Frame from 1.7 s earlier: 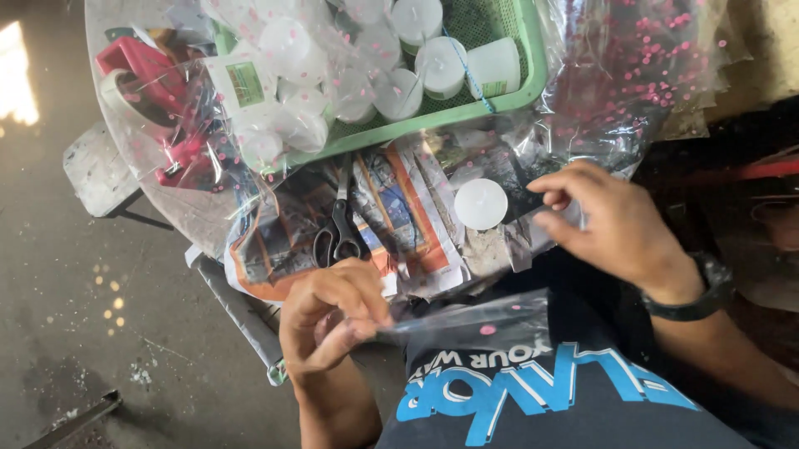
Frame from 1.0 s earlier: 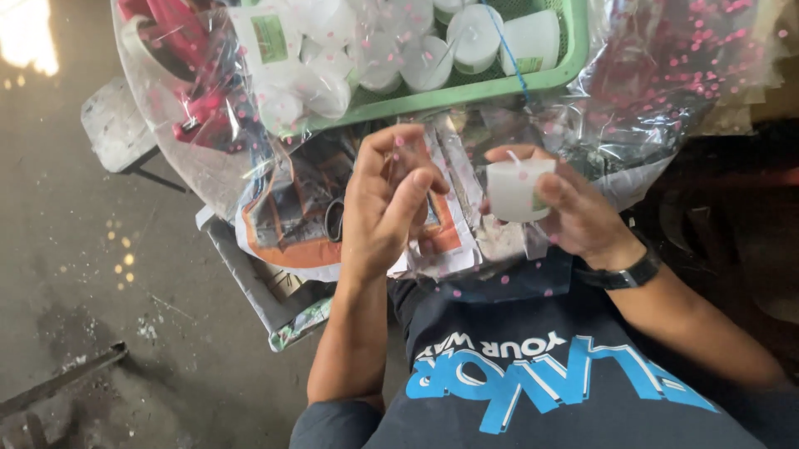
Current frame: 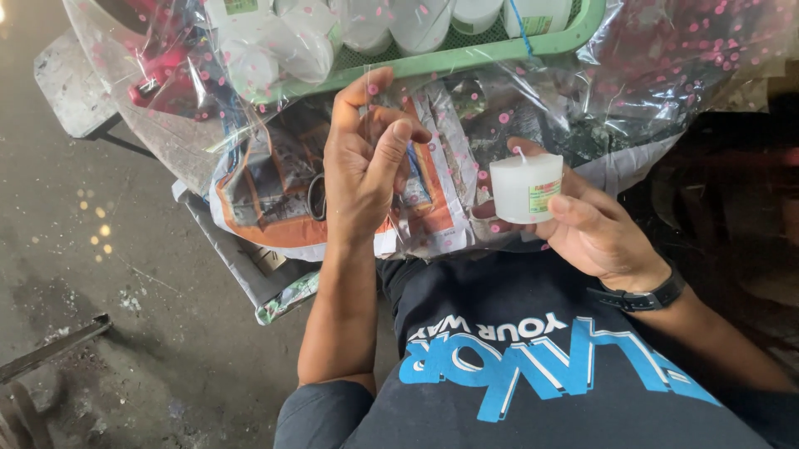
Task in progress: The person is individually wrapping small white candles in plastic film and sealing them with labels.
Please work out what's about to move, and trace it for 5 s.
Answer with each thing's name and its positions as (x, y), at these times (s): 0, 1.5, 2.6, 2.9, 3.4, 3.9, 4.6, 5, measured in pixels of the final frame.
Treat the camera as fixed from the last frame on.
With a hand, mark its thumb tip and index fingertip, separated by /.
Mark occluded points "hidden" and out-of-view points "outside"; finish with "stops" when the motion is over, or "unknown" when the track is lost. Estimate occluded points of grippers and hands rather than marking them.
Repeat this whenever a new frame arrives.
small white candle: (526, 188) (520, 211) (485, 214) (488, 225) (487, 229) (499, 220) (571, 220) (569, 222)
clear pink-dotted plastic film: (474, 168) (473, 180) (448, 184) (462, 183) (473, 205) (471, 199) (545, 185) (575, 181)
left hand: (401, 122)/(385, 77) (93, 80)/(113, 135) (399, 276)/(431, 255) (499, 256)/(518, 250) (507, 239)/(496, 165) (439, 290)/(423, 168) (431, 191)/(436, 193) (475, 151)/(453, 159)
right hand: (549, 201)/(513, 142) (535, 226)/(503, 166) (510, 243)/(467, 166) (499, 256)/(500, 235) (495, 262)/(466, 196) (512, 254)/(499, 155) (627, 264)/(551, 158) (643, 224)/(534, 174)

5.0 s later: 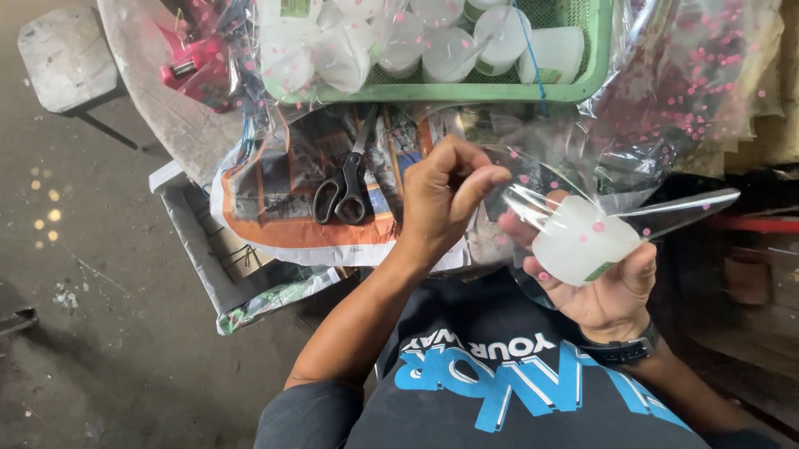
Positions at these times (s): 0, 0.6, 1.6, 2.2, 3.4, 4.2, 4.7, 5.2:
small white candle: (583, 242) (561, 237) (540, 212) (544, 207) (548, 213) (590, 206) (591, 204) (570, 193)
clear pink-dotted plastic film: (593, 206) (565, 182) (568, 168) (566, 162) (559, 160) (609, 140) (609, 143) (574, 139)
left hand: (506, 170)/(483, 175) (487, 156)/(476, 153) (510, 166)/(507, 159) (525, 213)/(489, 213) (525, 214)/(503, 218) (159, 48)/(175, 59) (135, 110)/(151, 113) (534, 234)/(504, 227)
right hand: (651, 247)/(552, 198) (592, 261)/(534, 194) (549, 231)/(530, 186) (561, 228)/(536, 177) (562, 231)/(542, 196) (579, 230)/(573, 184) (602, 226)/(561, 178) (559, 226)/(560, 161)

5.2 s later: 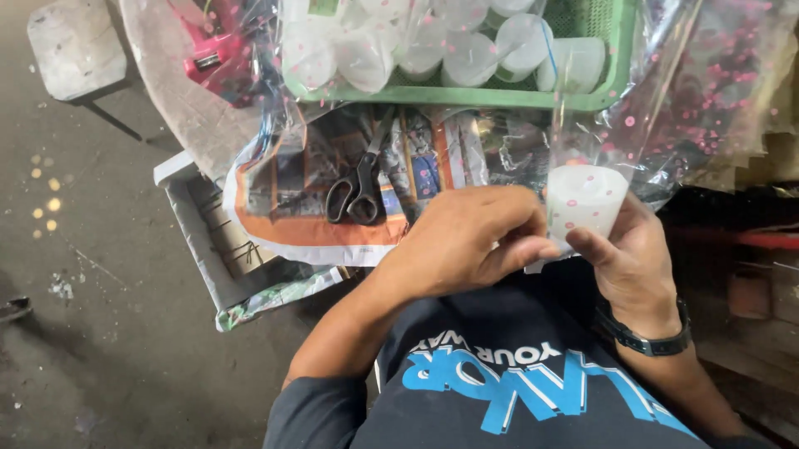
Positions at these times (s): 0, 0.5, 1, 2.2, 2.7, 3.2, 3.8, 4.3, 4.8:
small white candle: (584, 203) (586, 212) (583, 210) (502, 204) (502, 200) (511, 197) (523, 197) stops
clear pink-dotted plastic film: (593, 150) (593, 147) (545, 166) (498, 205) (499, 201) (508, 203) (519, 211) (516, 205) (519, 204)
left hand: (552, 243)/(521, 235) (570, 248)/(524, 220) (561, 263)/(596, 232) (148, 42)/(173, 78) (209, 101)/(222, 109) (166, 150)/(182, 154) (504, 225)/(513, 225) (516, 225)/(517, 198) (529, 217)/(527, 213)
right hand: (574, 235)/(574, 171) (585, 252)/(569, 185) (566, 242)/(587, 181) (495, 229)/(522, 172) (494, 226)/(520, 172) (504, 220)/(534, 163) (507, 238)/(532, 177) (514, 218)/(519, 219) (503, 216)/(543, 163)

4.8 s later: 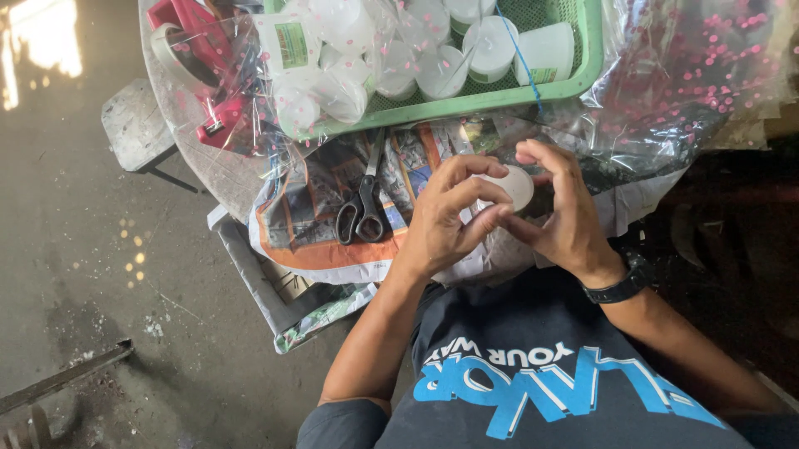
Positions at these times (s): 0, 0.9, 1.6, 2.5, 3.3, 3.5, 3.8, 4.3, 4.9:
small white candle: (507, 188) (507, 198) (497, 194) (483, 202) (495, 193) stops
clear pink-dotted plastic film: (504, 195) (505, 198) (498, 199) (480, 204) (495, 197) (493, 195) (498, 194) stops
left hand: (512, 206)/(510, 203) (505, 158)/(496, 153) (453, 257)/(425, 215) (193, 141)/(188, 172) (280, 234)/(304, 240) (440, 229)/(460, 226) (483, 222)/(505, 216) (501, 220)/(508, 206) (498, 197)/(493, 186)
right hand: (495, 208)/(522, 151) (491, 218)/(511, 175) (488, 219)/(510, 154) (495, 222)/(499, 174) (498, 218)/(499, 154) (490, 216)/(501, 153) (499, 233)/(511, 158) (497, 213)/(504, 149) (486, 216)/(490, 153)

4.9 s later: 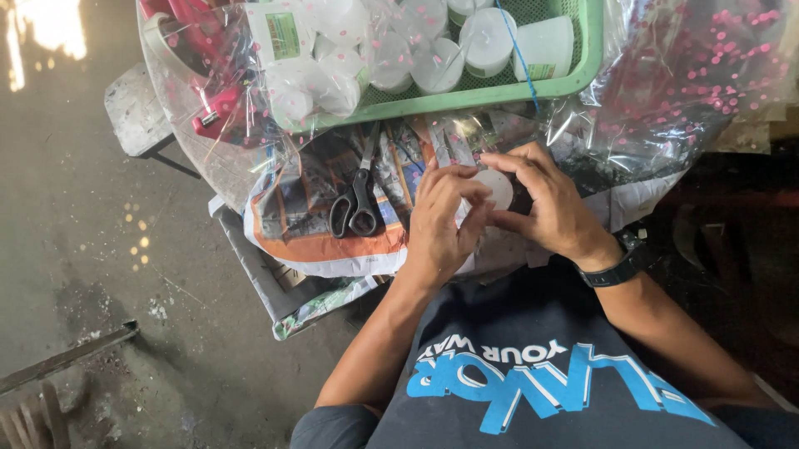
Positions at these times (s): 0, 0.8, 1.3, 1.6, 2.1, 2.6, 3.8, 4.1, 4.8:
small white candle: (468, 5) (468, 5) (468, 5) (468, 5) (468, 5) (468, 5) (468, 5) (476, 41) (503, 168)
left hand: (489, 199)/(484, 188) (495, 197)/(488, 201) (491, 168)/(474, 165) (470, 157)/(464, 149) (513, 255)/(493, 204) (475, 228)/(439, 169) outside outside (482, 205)/(494, 123)
right hand: (477, 217)/(483, 153) (473, 215)/(484, 164) (475, 216)/(492, 158) (476, 216)/(484, 163) (480, 217)/(488, 152) (479, 225)/(492, 155) (543, 223)/(547, 184) (541, 225)/(547, 188) (765, 154)/(752, 141)

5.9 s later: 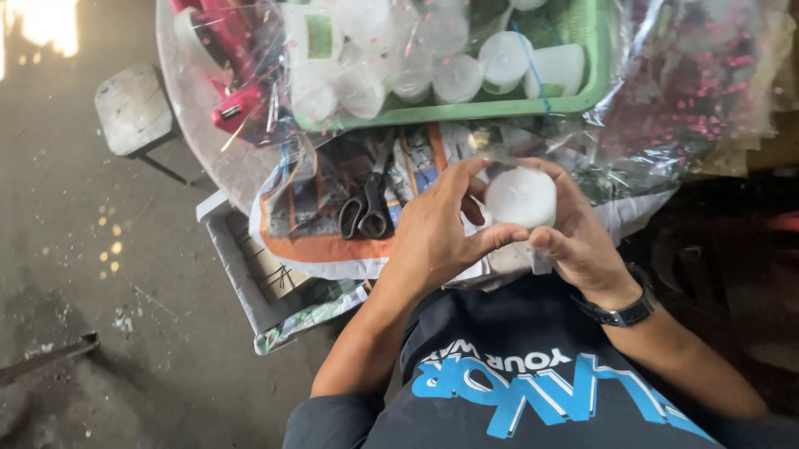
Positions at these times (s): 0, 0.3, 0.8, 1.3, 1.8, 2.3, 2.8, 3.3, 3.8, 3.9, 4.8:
small white candle: (521, 200) (595, 194) (637, 184) (574, 213) (550, 211) (561, 206) (560, 210) (559, 208) (572, 213) (570, 211) (553, 201)
clear pink-dotted plastic film: (518, 206) (555, 198) (566, 192) (511, 200) (517, 187) (511, 193) (511, 193) (502, 193) (527, 198) stops
left hand: (522, 235)/(486, 161) (494, 202)/(450, 128) (489, 163)/(498, 171) (452, 154)/(461, 166) (448, 158)/(461, 170) (451, 173)/(459, 183) (446, 171)/(456, 180) (417, 166)/(423, 174) (149, 127)/(155, 122) (179, 109)/(186, 110) (221, 150)/(230, 151)
right hand: (540, 234)/(522, 158) (633, 196)/(566, 158) (705, 175)/(605, 152) (624, 179)/(553, 179) (605, 185)/(536, 173) (618, 210)/(567, 150) (582, 226)/(571, 152) (578, 225)/(553, 167) (587, 235)/(556, 178) (585, 233)/(555, 177) (566, 223)/(542, 174)

